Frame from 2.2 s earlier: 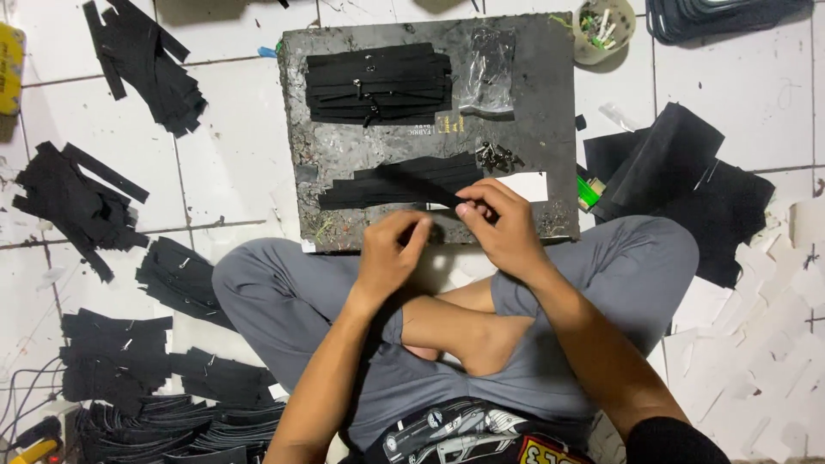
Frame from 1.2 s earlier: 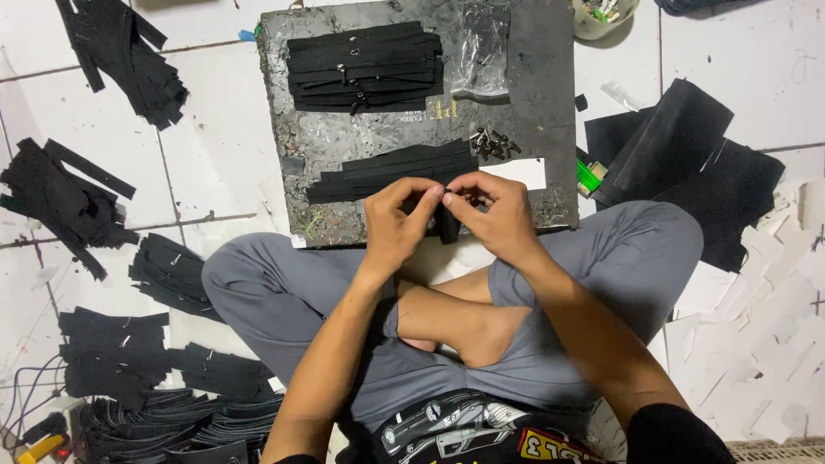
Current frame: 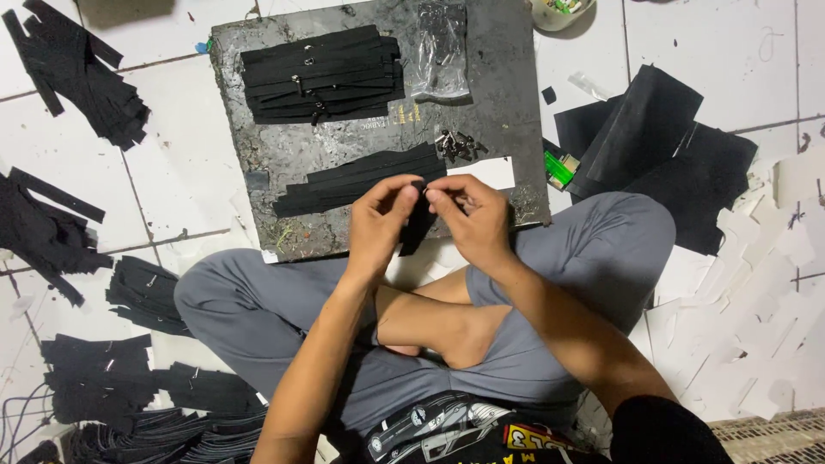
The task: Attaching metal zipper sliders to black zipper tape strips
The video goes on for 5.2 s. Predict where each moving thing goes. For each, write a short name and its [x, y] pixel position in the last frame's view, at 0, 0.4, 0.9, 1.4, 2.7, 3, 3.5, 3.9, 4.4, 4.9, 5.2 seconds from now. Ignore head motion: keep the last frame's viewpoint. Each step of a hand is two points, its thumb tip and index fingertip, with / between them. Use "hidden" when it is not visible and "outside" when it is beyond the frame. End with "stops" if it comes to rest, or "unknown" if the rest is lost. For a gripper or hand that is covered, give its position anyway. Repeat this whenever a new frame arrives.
small metal zipper slider: hidden hidden [485, 143] [439, 172] [428, 193] [427, 194] [427, 195] [424, 192] [426, 187] [421, 194] [420, 192]
left hand: [416, 194]/[420, 185] [422, 193]/[422, 188] [418, 194]/[420, 189] [398, 187]/[401, 185] [412, 201]/[412, 200] [414, 201]/[414, 202] [414, 200]/[412, 201] [414, 198]/[416, 197] [415, 195]/[415, 188] [412, 195]/[413, 198] [413, 197]/[413, 199]
right hand: [435, 194]/[432, 188] [474, 159]/[477, 143] [486, 143]/[483, 141] [443, 178]/[439, 162] [431, 199]/[435, 186] [430, 201]/[433, 188] [430, 201]/[432, 190] [427, 196]/[427, 184] [430, 190]/[429, 179] [428, 191]/[421, 187] [426, 194]/[420, 190]

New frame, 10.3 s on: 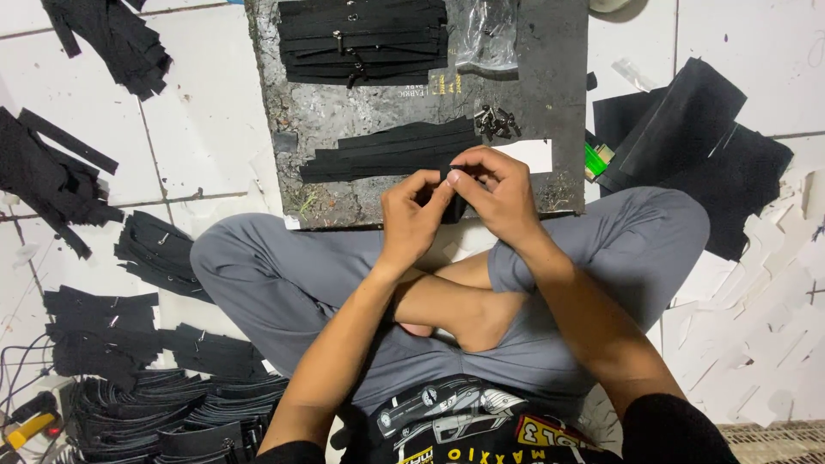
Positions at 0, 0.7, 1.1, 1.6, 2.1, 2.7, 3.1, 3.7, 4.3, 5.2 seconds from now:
black zipper tape strip: [454, 206] [455, 200] [451, 200] [440, 201] [434, 186] [434, 178] [427, 174] [418, 152] [368, 55] [354, 20]
small metal zipper slider: [450, 173] [449, 166] [448, 168] [443, 178] [436, 176] [443, 190] [441, 178] [418, 153] [359, 56] [346, 16]
left hand: [450, 185]/[452, 185] [450, 184]/[453, 183] [447, 181]/[450, 184] [435, 183]/[438, 174] [412, 165]/[415, 165] [417, 166]/[414, 162] [388, 152]/[388, 147] [361, 139]/[360, 137] [292, 56]/[279, 50] [285, 29]/[283, 8]
right hand: [454, 175]/[453, 170] [452, 170]/[452, 164] [448, 175]/[450, 168] [442, 190]/[444, 181] [449, 192]/[440, 178] [445, 187]/[441, 187] [453, 179]/[441, 178] [463, 167]/[460, 151] [438, 46]/[433, 17] [416, 21]/[405, 7]

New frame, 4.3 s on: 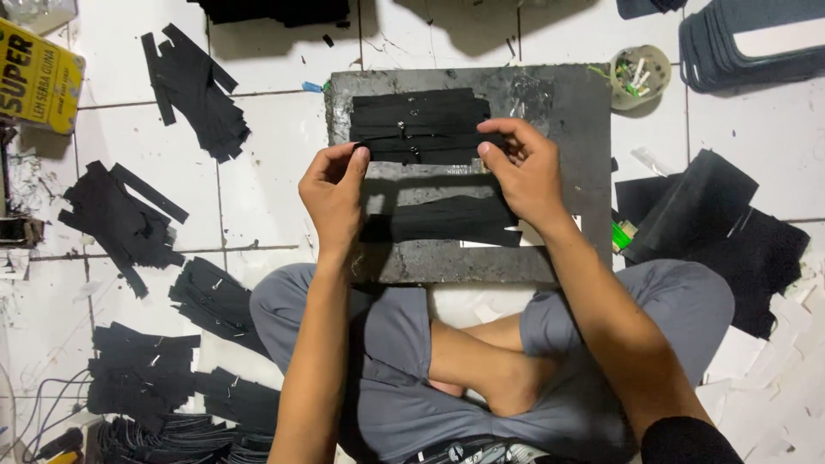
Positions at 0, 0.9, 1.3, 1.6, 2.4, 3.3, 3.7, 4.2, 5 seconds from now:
black zipper tape strip: [420, 150] [409, 122] [408, 120] [423, 128] stops
small metal zipper slider: [415, 151] [404, 120] [402, 116] [416, 126] stops
black zipper tape strip: hidden hidden hidden hidden [464, 243] [471, 258] [493, 280] [487, 295] [505, 279]
left hand: [368, 150]/[358, 145] [363, 130]/[365, 116] [382, 144]/[385, 122] [370, 150]/[372, 127] [442, 255]/[445, 243] [467, 258]/[466, 279] [491, 279]/[491, 277] [483, 261]/[484, 264] [516, 246]/[517, 245]
right hand: [484, 148]/[481, 128] [464, 129]/[457, 119] [450, 134]/[439, 122] [458, 143]/[451, 132] [492, 249]/[494, 240] [498, 277]/[497, 273] [504, 256]/[502, 251] [496, 267]/[497, 261] [556, 228]/[561, 219]

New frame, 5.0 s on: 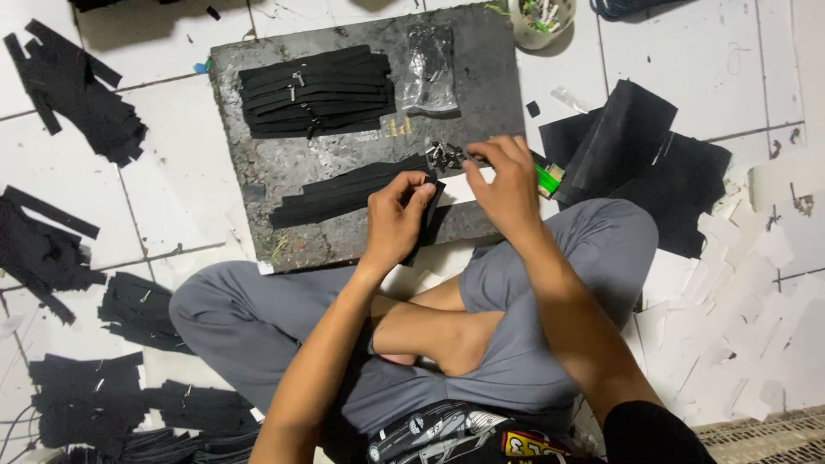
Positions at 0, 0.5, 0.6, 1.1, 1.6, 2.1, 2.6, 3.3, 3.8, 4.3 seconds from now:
small metal zipper slider: hidden [452, 175] [447, 180] [437, 196] [435, 195] [434, 198] [440, 184] [438, 196] stops
left hand: [429, 189]/[431, 187] [426, 189]/[429, 190] [425, 189]/[426, 186] [430, 198]/[433, 189] [431, 198]/[427, 193] [431, 199]/[430, 194] [426, 208]/[420, 201] stops
right hand: [468, 163]/[469, 153] [458, 177]/[458, 172] [453, 183]/[454, 173] [444, 194]/[437, 194] [440, 195]/[433, 190] [436, 200]/[431, 193] [445, 187]/[441, 183] [444, 200]/[440, 196] stops

